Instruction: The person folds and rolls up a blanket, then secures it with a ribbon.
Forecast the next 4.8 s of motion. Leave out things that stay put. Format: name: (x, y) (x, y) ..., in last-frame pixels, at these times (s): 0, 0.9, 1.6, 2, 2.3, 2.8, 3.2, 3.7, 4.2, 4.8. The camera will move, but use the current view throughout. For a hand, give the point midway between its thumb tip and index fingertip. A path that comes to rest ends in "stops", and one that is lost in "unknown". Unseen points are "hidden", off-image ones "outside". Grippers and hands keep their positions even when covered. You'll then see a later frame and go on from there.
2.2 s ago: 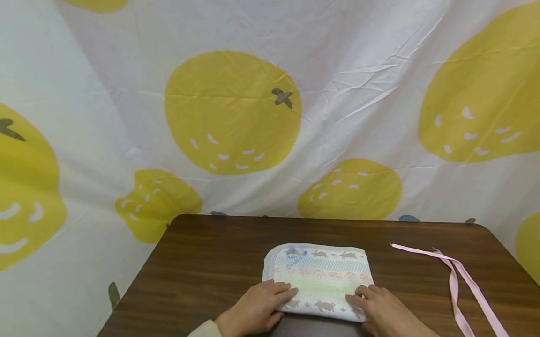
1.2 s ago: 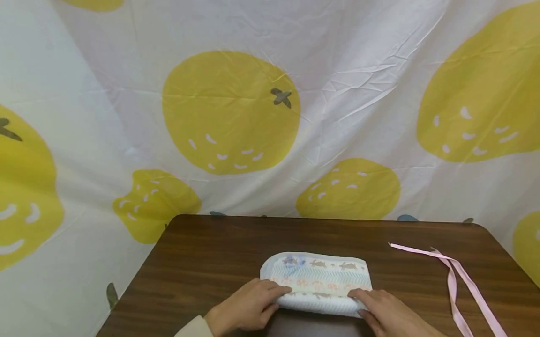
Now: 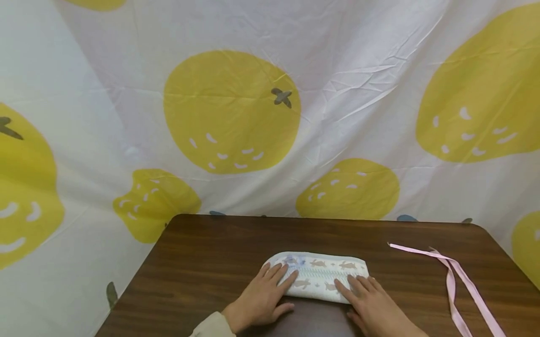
small white patterned blanket: (317, 277) (318, 275) (319, 276) (319, 278) (322, 281) (320, 275) (320, 271) (320, 269) (321, 265) (321, 265)
left hand: (298, 280) (298, 279) (296, 276) (296, 277) (296, 276) (298, 258) (304, 256) (311, 259) stops
right hand: (340, 291) (346, 283) (346, 282) (350, 283) (350, 281) (346, 267) (342, 261) (340, 265) (338, 259) (353, 259)

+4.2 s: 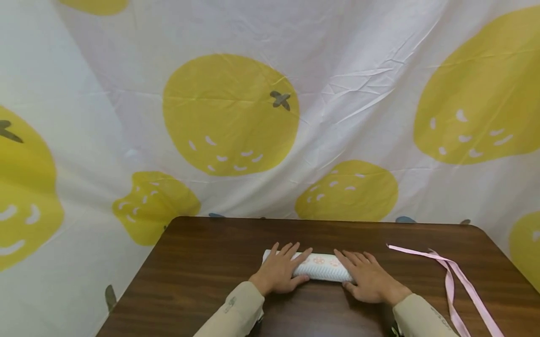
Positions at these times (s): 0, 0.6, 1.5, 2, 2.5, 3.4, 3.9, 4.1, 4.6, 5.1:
pink satin ribbon: (479, 305) (479, 305) (479, 305) (458, 323) (445, 322) (356, 309) (343, 308) (349, 305) (350, 304) (344, 299)
left hand: (311, 257) (311, 257) (311, 257) (312, 257) (314, 257) (345, 291) (326, 299) (311, 295) (276, 287) (255, 287)
right hand: (338, 260) (352, 260) (435, 281) (440, 297) (418, 290) (352, 294) (349, 298) (361, 299) (401, 306) (422, 301)

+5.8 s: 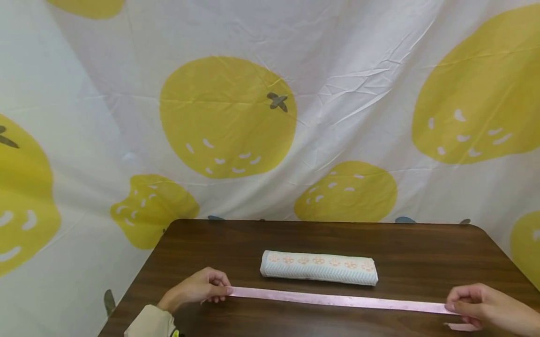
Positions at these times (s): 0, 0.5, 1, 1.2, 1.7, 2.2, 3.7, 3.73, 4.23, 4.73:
small white patterned blanket: (319, 267) (319, 267) (319, 267) (319, 267) (319, 267) (319, 268) (320, 265) (320, 265) (324, 277) (330, 284)
left hand: (237, 285) (230, 281) (225, 276) (224, 270) (257, 258) (294, 257) (295, 250) (295, 250) (301, 248) (318, 249)
right hand: (444, 302) (446, 299) (446, 298) (442, 297) (383, 275) (348, 267) (349, 266) (349, 266) (342, 291) (329, 319)

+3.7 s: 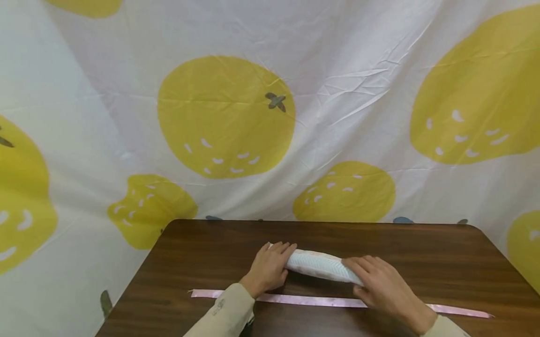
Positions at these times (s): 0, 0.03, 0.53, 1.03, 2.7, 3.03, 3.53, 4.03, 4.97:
small white patterned blanket: (318, 265) (318, 265) (322, 277) (328, 285) (329, 294) stops
pink satin ribbon: (329, 301) (329, 301) (329, 301) (329, 301) (329, 301) (329, 301) (329, 301) (329, 301) (347, 303)
left hand: (293, 250) (293, 250) (299, 248) (316, 249) (326, 258) (320, 259) (289, 262) (250, 279) (237, 285)
right hand: (348, 266) (347, 266) (341, 291) (328, 319) (318, 331) (320, 334) (356, 309) (411, 289) (444, 305)

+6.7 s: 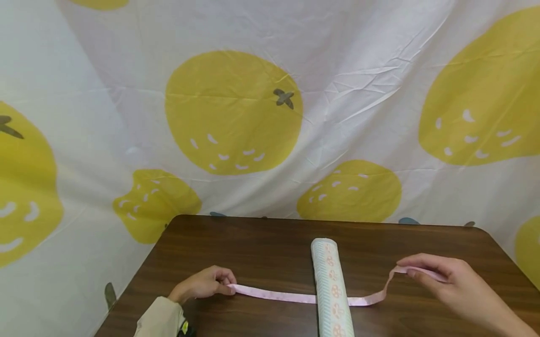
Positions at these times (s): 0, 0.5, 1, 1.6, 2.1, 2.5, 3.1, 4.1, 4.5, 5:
pink satin ribbon: (351, 301) (313, 299) (341, 297) (336, 296) (336, 296) (335, 297) (339, 297) (287, 304) (322, 303) (333, 295)
left hand: (240, 283) (240, 282) (240, 281) (240, 281) (240, 281) (239, 278) (244, 269) (267, 283) (279, 296) (288, 310)
right hand: (396, 263) (337, 261) (279, 302) (270, 325) (267, 331) (267, 314) (265, 273) (286, 280) (315, 276) (359, 274)

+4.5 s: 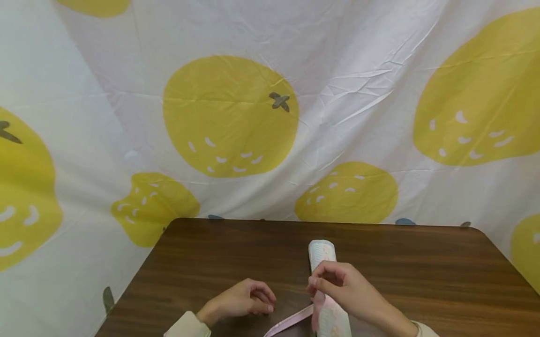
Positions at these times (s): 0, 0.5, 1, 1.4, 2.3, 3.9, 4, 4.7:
pink satin ribbon: (319, 303) (330, 295) (330, 297) (329, 297) (329, 298) (331, 297) (332, 297) hidden
left hand: (276, 298) (286, 312) (280, 299) (280, 296) (278, 294) (322, 275) (327, 275) unknown
right hand: (312, 277) (355, 275) (377, 288) (387, 300) (403, 314) (346, 285) (340, 284) unknown

